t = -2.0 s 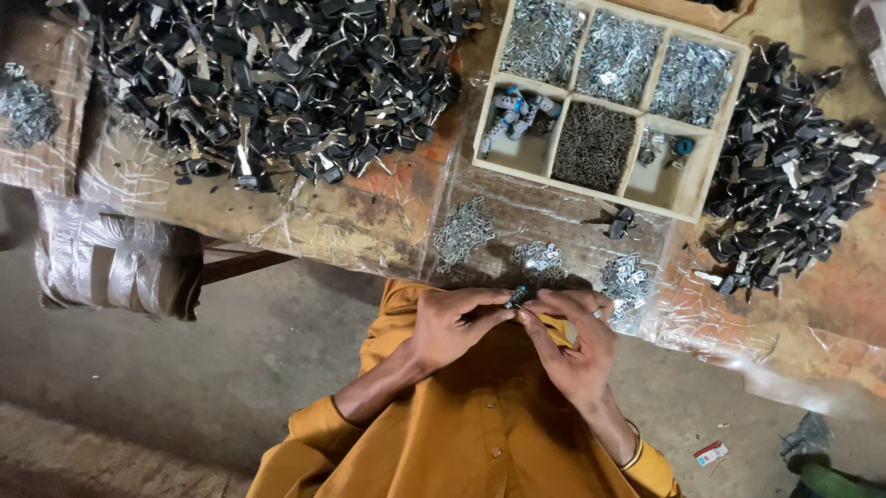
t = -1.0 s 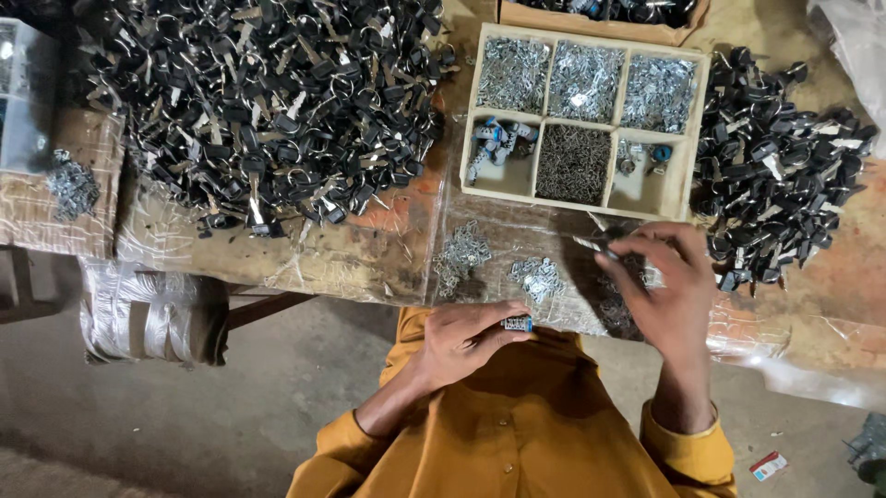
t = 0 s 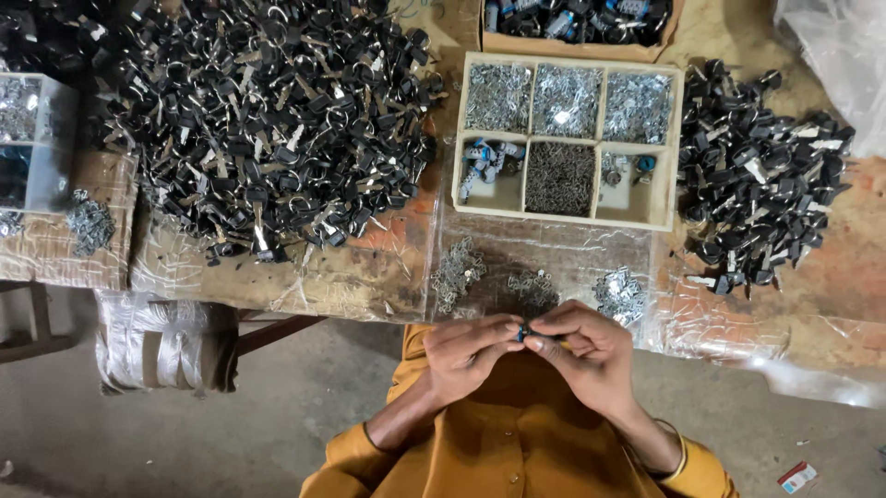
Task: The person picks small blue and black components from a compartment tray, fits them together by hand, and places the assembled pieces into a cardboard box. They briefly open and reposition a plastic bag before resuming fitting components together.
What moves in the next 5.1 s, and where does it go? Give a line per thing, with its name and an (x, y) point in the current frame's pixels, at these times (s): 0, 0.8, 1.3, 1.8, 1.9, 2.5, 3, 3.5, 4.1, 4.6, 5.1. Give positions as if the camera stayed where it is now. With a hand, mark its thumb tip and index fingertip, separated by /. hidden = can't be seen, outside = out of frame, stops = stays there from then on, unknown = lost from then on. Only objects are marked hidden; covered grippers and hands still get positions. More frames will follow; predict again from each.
small plastic bag of dark springs: (838, 69) (838, 69) (838, 69) (838, 69) (838, 69) (838, 69) (803, 46) (814, 39) (832, 35) (840, 52) (829, 53)
left hand: (515, 342)/(512, 328) (526, 349)/(515, 334) (530, 354)/(525, 340) (491, 252)/(488, 248) (494, 236)/(490, 228) (723, 139)/(724, 99) (827, 0)/outside outside outside outside outside
right hand: (535, 340)/(536, 326) (686, 74)/(675, 58) (736, 205)/(748, 193) (743, 239)/(763, 241) (722, 245)/(741, 229) (832, 102)/(847, 58) outside outside outside outside outside

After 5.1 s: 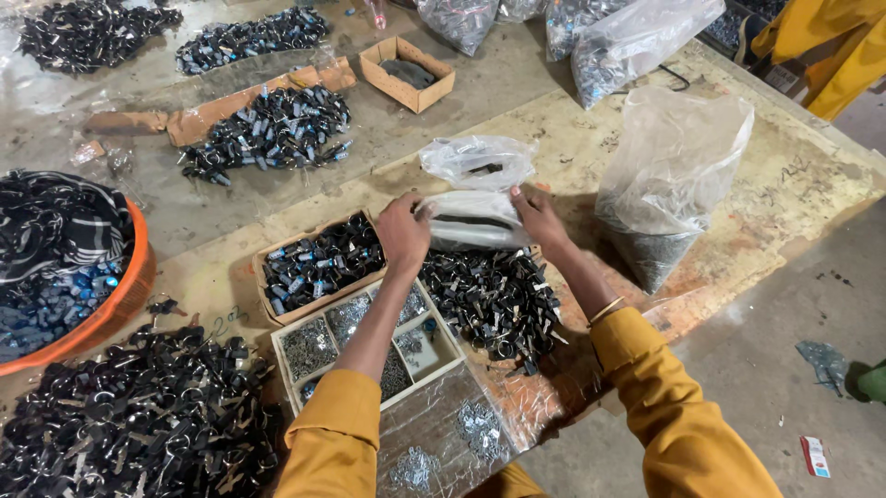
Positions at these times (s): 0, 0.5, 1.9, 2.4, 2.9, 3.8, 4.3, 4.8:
small plastic bag of dark springs: (473, 221) (469, 219) (471, 224) (463, 220) (469, 222) (495, 241) stops
crumpled, nearly empty clear plastic bag: (478, 160) (478, 160) (478, 160) (478, 160) (478, 160) (485, 119) (589, 406) (596, 384)
left hand: (428, 208)/(421, 200) (437, 214)/(420, 205) (422, 220)/(416, 200) (429, 230)/(434, 213) (418, 238)/(435, 206) (443, 192)/(428, 172) (574, 354)/(570, 342) (546, 328)/(549, 309)
right hand: (509, 184)/(521, 197) (486, 205)/(491, 206) (518, 171)/(510, 205) (480, 228)/(477, 221) (516, 223)/(505, 208) (532, 89)/(535, 70) (632, 386)/(619, 342) (628, 336)/(623, 349)

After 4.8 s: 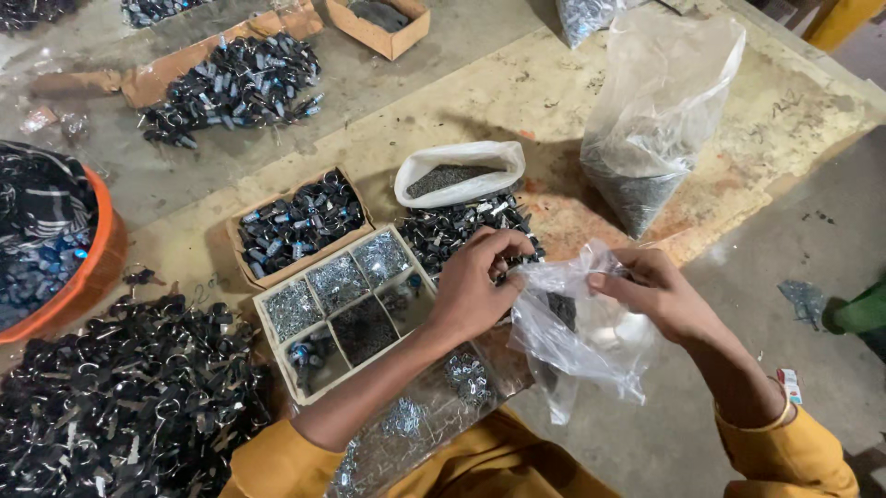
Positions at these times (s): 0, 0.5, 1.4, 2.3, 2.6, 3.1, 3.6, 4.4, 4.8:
crumpled, nearly empty clear plastic bag: (579, 329) (572, 297) (569, 295) (583, 236) (591, 177) (530, 174) (517, 142) (533, 108) (525, 97)
left hand: (523, 275)/(526, 256) (509, 256)/(511, 262) (519, 261)/(499, 270) (543, 168)/(520, 172) (492, 109)/(478, 138) (491, 134)/(460, 95) (469, 109)/(458, 110) (460, 64)/(457, 47) (452, 81)/(446, 79)
right hand: (608, 279)/(603, 293) (569, 214)/(593, 249) (559, 205)/(582, 235) (593, 337)/(600, 288) (677, 248)/(680, 236) (637, 117)/(637, 105) (631, 95)/(622, 100) (549, 190)/(541, 175) (601, 116)/(599, 112)

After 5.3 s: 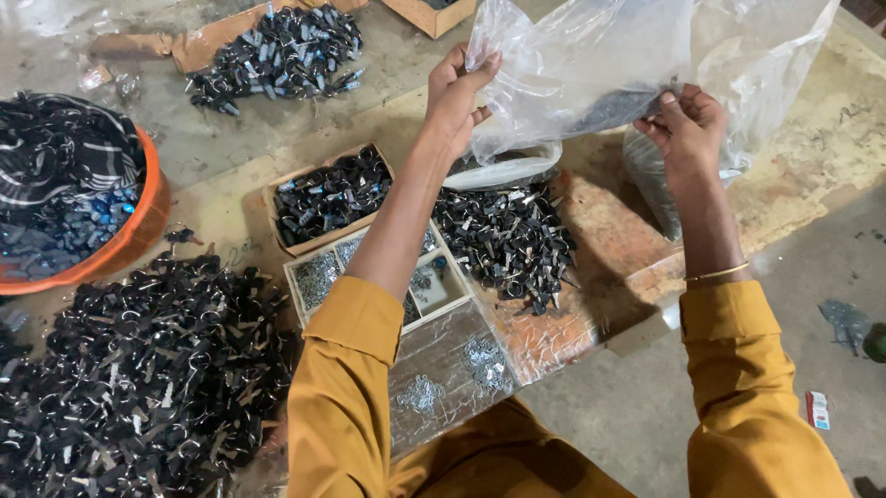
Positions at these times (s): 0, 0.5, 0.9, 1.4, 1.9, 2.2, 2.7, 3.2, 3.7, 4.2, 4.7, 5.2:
crumpled, nearly empty clear plastic bag: (579, 72) (567, 74) (552, 70) (536, 70) (527, 68) (524, 65) (518, 58) (515, 52) (515, 49) (513, 52) (509, 54) (667, 25)
left hand: (498, 57)/(491, 54) (478, 70)/(473, 67) (460, 76)/(455, 75) (446, 89)/(441, 86) (439, 105)/(434, 85) (441, 102)/(434, 81) (437, 104)/(429, 82) (431, 108)/(420, 86) (430, 111)/(423, 90) (428, 109)/(419, 85) (428, 106)/(419, 86) (479, 107)/(457, 62)
right hand: (665, 87)/(665, 87) (671, 77)/(674, 73) (665, 59)/(663, 51) (658, 44)/(654, 41) (651, 29)/(651, 24) (654, 6)/(653, 5) outside outside (651, 10)/outside (532, 107)/(532, 92) (544, 88)/(544, 83) (652, 68)/(665, 63)

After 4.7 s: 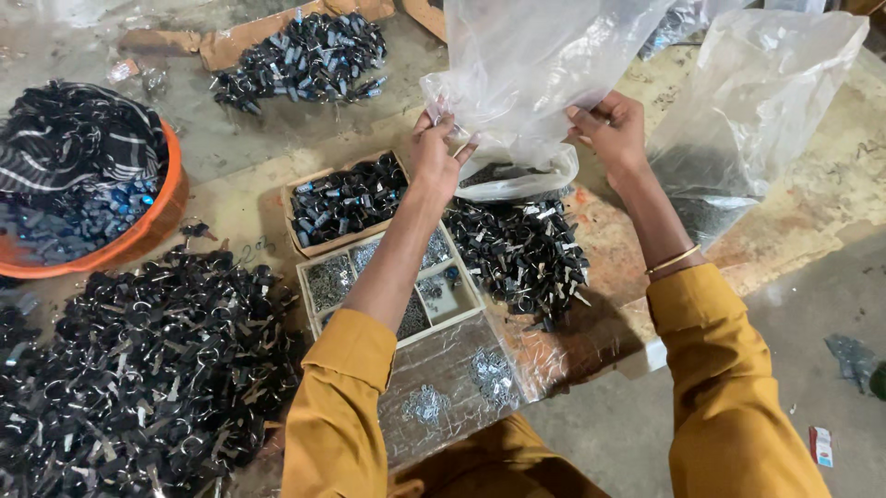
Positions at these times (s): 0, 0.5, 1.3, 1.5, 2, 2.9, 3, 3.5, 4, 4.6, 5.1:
small plastic bag of dark springs: (516, 178) (516, 178) (519, 171) (522, 172) (515, 160) (570, 111) (590, 115) (605, 154) (600, 152) (563, 141) (563, 141)
crumpled, nearly empty clear plastic bag: (537, 72) (697, 53) hidden hidden hidden hidden hidden hidden hidden hidden hidden
left hand: (453, 118)/(446, 98) (507, 122)/(487, 77) (487, 213)/(491, 154) (489, 192)/(482, 150) (487, 154)/(493, 128) (294, 390)/(291, 351) (294, 406)/(291, 369) (317, 393)/(314, 357) (291, 327)/(281, 304) (278, 343)/(271, 327) outside
right hand: (571, 108)/(570, 102) (680, 94)/(693, 90) outside (691, 469)/(685, 477) (616, 311)/(607, 290) (575, 81)/(575, 62) (603, 83)/(608, 74) (596, 142)/(639, 91) (608, 109)/(586, 91) (501, 234)/(494, 221) (501, 226)/(499, 221)

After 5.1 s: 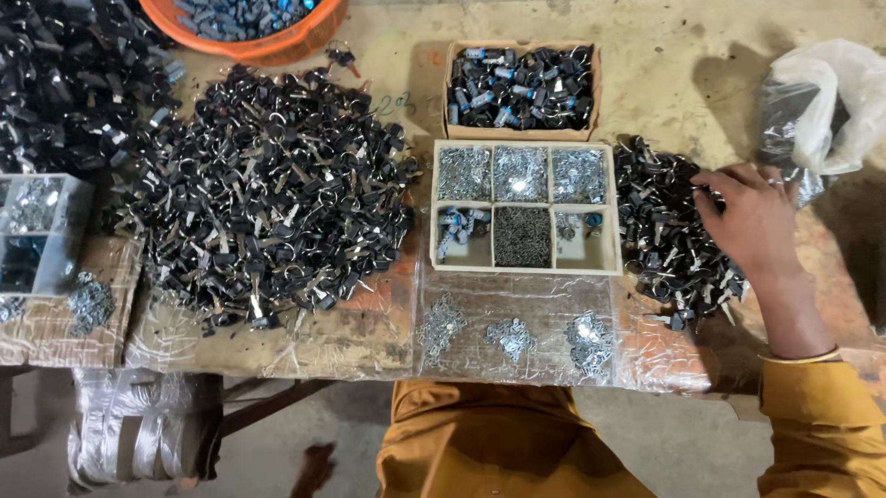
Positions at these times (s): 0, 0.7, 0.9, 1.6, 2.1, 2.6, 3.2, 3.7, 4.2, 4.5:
black-headed keys on a ring: hidden hidden (705, 210) (583, 300) (565, 289) (565, 289) (565, 289) hidden hidden hidden
left hand: (339, 439)/(336, 452) (422, 380)/(422, 375) (453, 269)/(454, 248) (473, 245)/(459, 232) (490, 245)/(495, 232) (491, 239)/(493, 216) (492, 241)/(494, 217) (497, 244)/(494, 228) stops
right hand: (699, 195)/(699, 188) (698, 211)/(708, 180) (690, 210)/(698, 201) (575, 305)/(586, 290) (554, 262)/(551, 249) (524, 240)/(522, 229) (523, 236)/(526, 226) (515, 233)/(505, 228) (514, 229)/(503, 215) (517, 236)/(518, 226)

